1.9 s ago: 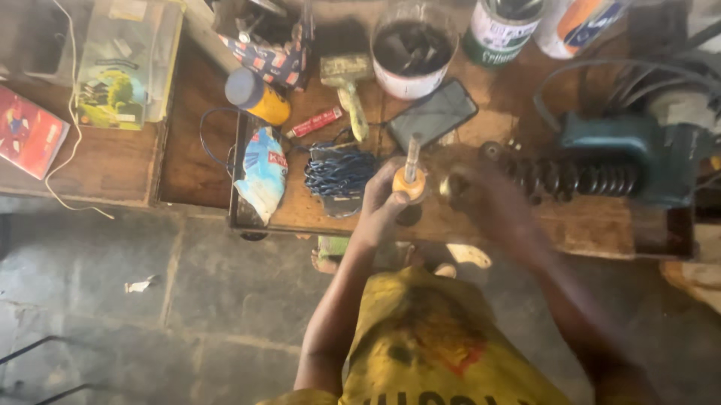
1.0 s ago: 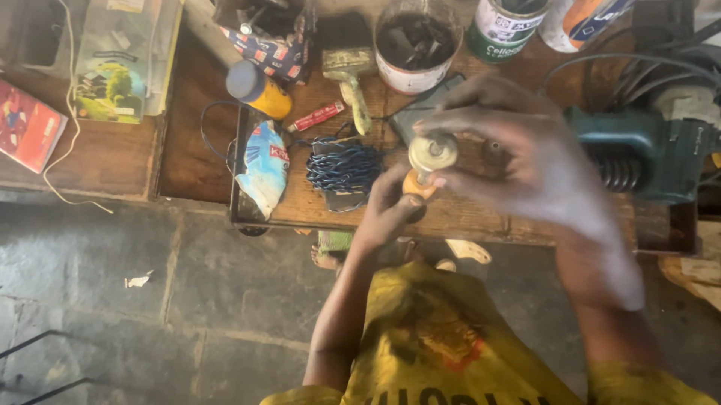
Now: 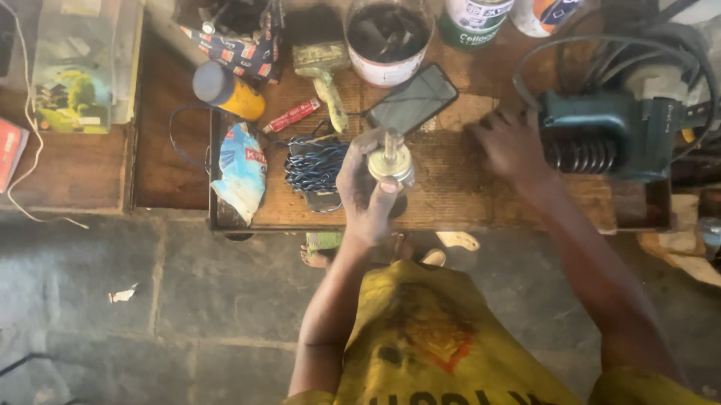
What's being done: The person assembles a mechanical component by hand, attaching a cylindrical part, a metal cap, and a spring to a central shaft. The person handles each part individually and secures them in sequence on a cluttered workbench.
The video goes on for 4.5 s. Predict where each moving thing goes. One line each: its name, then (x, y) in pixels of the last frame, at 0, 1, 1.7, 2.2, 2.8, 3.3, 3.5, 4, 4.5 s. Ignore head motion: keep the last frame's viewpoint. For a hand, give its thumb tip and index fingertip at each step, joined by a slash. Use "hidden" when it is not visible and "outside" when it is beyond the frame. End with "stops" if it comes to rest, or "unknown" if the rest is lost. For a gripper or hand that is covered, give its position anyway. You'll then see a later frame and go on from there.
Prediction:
shock absorber shaft: (390, 171) (400, 177) (405, 182) (399, 180) (396, 176) (402, 176) (405, 175) (398, 181) (398, 184)
pale metal cap: (390, 163) (404, 156) (409, 168) hidden hidden hidden hidden hidden hidden
dark round rubber bushing: hidden (420, 119) (420, 142) (408, 159) (379, 157) (386, 159) (393, 156) stops
left hand: (393, 180)/(390, 132) (417, 174)/(405, 128) (424, 186)/(414, 138) (392, 196)/(402, 130) (392, 171)/(383, 128) (394, 179)/(385, 137) (373, 165)/(368, 114) (370, 181)/(399, 124) (396, 184)/(402, 130)
right hand: (484, 148)/(474, 127) (450, 170)/(414, 104) (436, 183)/(398, 128) (510, 133)/(491, 43) (525, 172)/(533, 127) (534, 193)/(559, 191) (518, 186)/(558, 183) (512, 207)/(536, 178) (541, 201)/(542, 175)

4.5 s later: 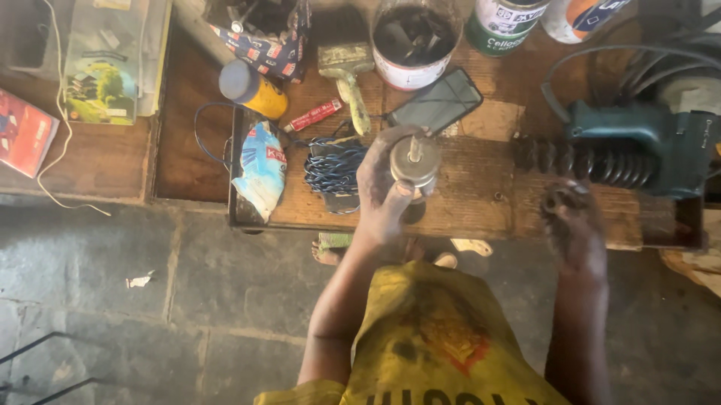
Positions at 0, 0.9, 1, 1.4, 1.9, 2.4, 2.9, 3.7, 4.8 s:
orange cylindrical bump stop: (415, 190) (411, 182) (412, 182) (414, 189) (422, 196) (421, 204) (419, 201) (419, 195) (421, 188)
dark round rubber bushing: (415, 158) (406, 145) (407, 143) (411, 135) (420, 123) (412, 120) (394, 107) stops
dark ring washer: (554, 202) (469, 204) (459, 196) (459, 180) (459, 152) (440, 163) (431, 147) (425, 145) (436, 118)
left hand: (411, 186)/(420, 133) (396, 173)/(411, 130) (396, 174)/(409, 123) (395, 168)/(412, 111) (402, 158)/(427, 103) (389, 151)/(415, 103) (369, 139)/(406, 90) (374, 139)/(405, 82) (368, 134)/(401, 84)
right hand: (561, 211)/(562, 184) (477, 202)/(470, 186) (458, 197)/(453, 179) (427, 184)/(425, 170) (459, 151)/(476, 155) (440, 154)/(461, 155) (446, 151)/(454, 155) (433, 148)/(432, 133) (459, 123)/(445, 118)

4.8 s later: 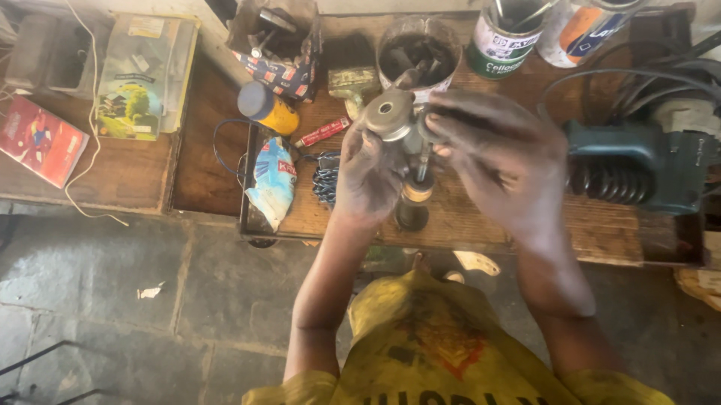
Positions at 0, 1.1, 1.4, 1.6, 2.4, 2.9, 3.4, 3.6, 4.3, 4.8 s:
shock absorber shaft: (419, 182) (416, 200) (413, 200) (412, 198) (416, 197) (403, 198) (406, 194) (410, 190) (394, 183) (404, 188)
orange cylindrical bump stop: (417, 190) (416, 201) (413, 201) (412, 197) (416, 199) (405, 201) (407, 200) (409, 196) (390, 186) (406, 191)
dark round rubber bushing: (389, 113) (426, 137) (419, 137) (417, 145) (421, 158) (393, 183) (387, 178) (392, 175) (365, 166) (396, 164)
black coil spring: (600, 181) (600, 181) (600, 181) (600, 181) (600, 181) (600, 181) (581, 178) (581, 175) (580, 192) (575, 194)
left hand: (368, 138)/(400, 97) (403, 160)/(427, 134) (403, 167)/(426, 132) (403, 174)/(422, 138) (402, 189)/(427, 134) (392, 190)/(408, 171) (387, 194)/(394, 161) (393, 192)/(388, 155) (360, 172)/(356, 150) (399, 174)/(397, 146)
right hand: (450, 130)/(436, 124) (415, 183)/(420, 147) (409, 183)/(412, 153) (411, 178)/(413, 144) (412, 183)/(428, 136) (553, 156)/(556, 134) (546, 216)/(532, 184) (541, 206)/(538, 182) (540, 223)/(546, 208) (534, 194)/(544, 182)

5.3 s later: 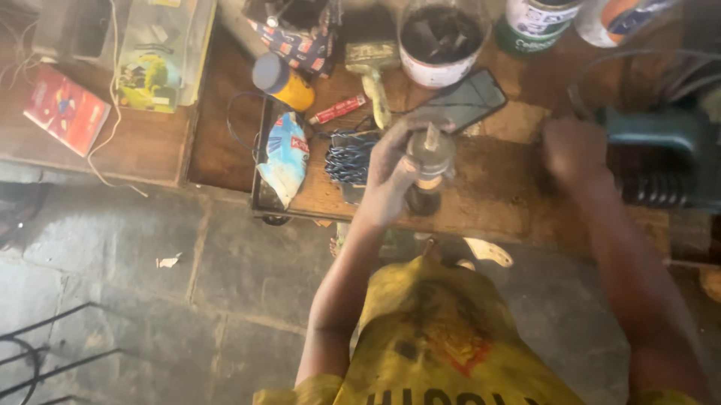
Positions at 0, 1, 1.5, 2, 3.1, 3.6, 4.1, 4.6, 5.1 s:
shock absorber shaft: (427, 180) (429, 181) (431, 175) (432, 167) (440, 185) (453, 184) (450, 172) (449, 171) (450, 177)
orange cylindrical bump stop: (428, 181) (429, 181) (431, 176) (432, 169) (440, 188) (450, 186) (449, 174) stops
dark round rubber bushing: (430, 150) (428, 147) (437, 142) (440, 135) (448, 158) (473, 163) (468, 144) (468, 144) hidden
black coil spring: (625, 188) (625, 188) (611, 183) (584, 212) (625, 173) (606, 160) (655, 148) (596, 74) (559, 99)
left hand: (416, 164)/(436, 126) (435, 193)/(433, 127) (425, 191)/(439, 176) (417, 181)/(438, 178) (429, 194)/(446, 180) (435, 195)/(450, 177) (433, 188)/(450, 171) stops
right hand: (557, 144)/(555, 144) (536, 170)/(559, 133) (593, 206)/(611, 186) (581, 233)/(603, 204) (600, 190)/(699, 194) (581, 153)/(682, 147) (640, 124)/outside (579, 76)/outside (567, 85)/outside

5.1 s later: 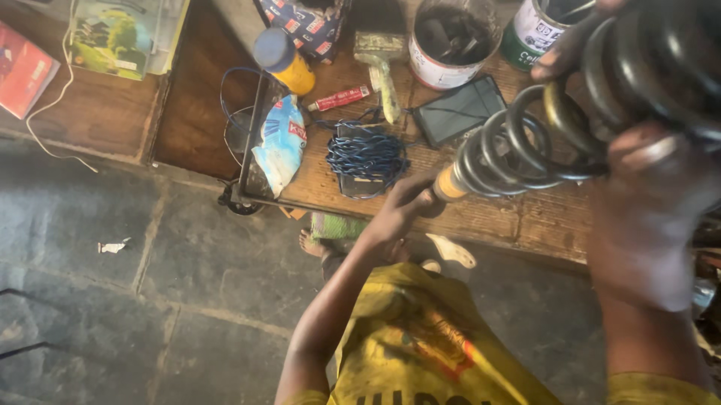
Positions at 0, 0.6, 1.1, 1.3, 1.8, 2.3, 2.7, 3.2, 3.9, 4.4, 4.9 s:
shock absorber shaft: (452, 183) (453, 183) (453, 188) (460, 181) (472, 164) (462, 176) (475, 178) (447, 173) (522, 175) (509, 205) (512, 200)
orange cylindrical bump stop: (451, 183) (452, 183) (450, 191) (452, 189) (457, 184) (463, 178) (475, 181) (444, 179) (517, 179) (500, 206) (504, 201)
dark round rubber bushing: hidden hidden hidden hidden (490, 140) (475, 133) (496, 130) (410, 85) (428, 149) (436, 177) (436, 177)
dark ring washer: hidden hidden hidden hidden hidden hidden hidden (449, 164) (533, 166) (517, 203) (519, 198)
black coil spring: (580, 118) (573, 114) (574, 117) (576, 114) (659, 181) (538, 185) (565, 183) (565, 183) (565, 183) (565, 183) (574, 161)
left hand: (435, 194)/(450, 177) (434, 196)/(449, 177) (439, 213)/(443, 136) (477, 201)/(478, 134) (490, 162)/(498, 114) (476, 160)/(473, 106) (491, 161)/(498, 106) (393, 103)/(408, 63) (432, 199)/(439, 166) (473, 224)/(479, 191) (474, 220)/(481, 186)
right hand: (583, 105)/(681, 34) (577, 108)/(663, 40) (566, 103)/(638, 38) (563, 102)/(631, 38) (566, 116)/(625, 53) (504, 187)/(496, 141) (431, 217)/(448, 141) (420, 200)/(432, 166) (484, 191)/(507, 160) (503, 230)/(513, 154) (575, 177)/(580, 144)

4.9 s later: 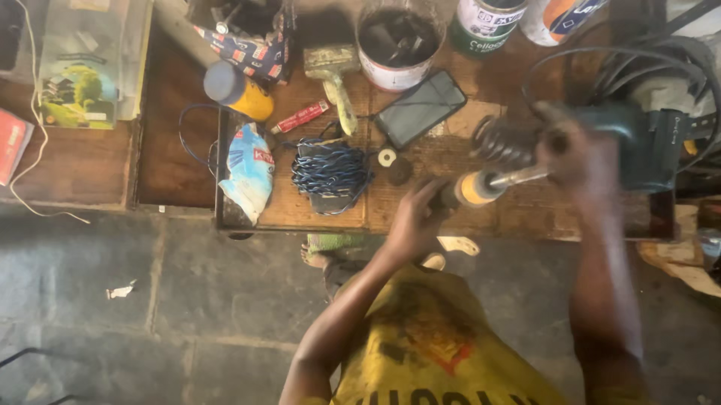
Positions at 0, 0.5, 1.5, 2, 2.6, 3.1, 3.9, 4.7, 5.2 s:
shock absorber shaft: (482, 187) (485, 177) (475, 167) (473, 179) (479, 187) (507, 178) (487, 180) (485, 180) (485, 174)
orange cylindrical bump stop: (474, 189) (478, 181) (471, 171) (486, 165) (495, 179) (504, 179) (481, 182) (506, 164) (547, 99)
dark ring washer: (488, 183) (493, 172) (482, 157) hidden hidden (520, 169) (499, 173) (526, 151) (585, 67)
black coil spring: (524, 144) (510, 163) (653, 117) (555, 120) (554, 140) (664, 135) (525, 157) (527, 170) (528, 182)
left hand: (449, 212)/(450, 178) (450, 211)/(451, 178) (452, 210)/(453, 181) (457, 211)/(454, 177) (461, 222)/(455, 178) (463, 218)/(462, 182) (460, 211)/(462, 185) (465, 216)/(467, 184) (466, 210)/(468, 180)
right hand: (544, 153)/(543, 119) (499, 171)/(500, 137) (600, 125)/(634, 67) (534, 139)/(558, 84) (529, 152)/(551, 101) (531, 151)/(555, 103) (500, 182)/(514, 132) (487, 192)/(491, 144) (542, 143)/(564, 43)

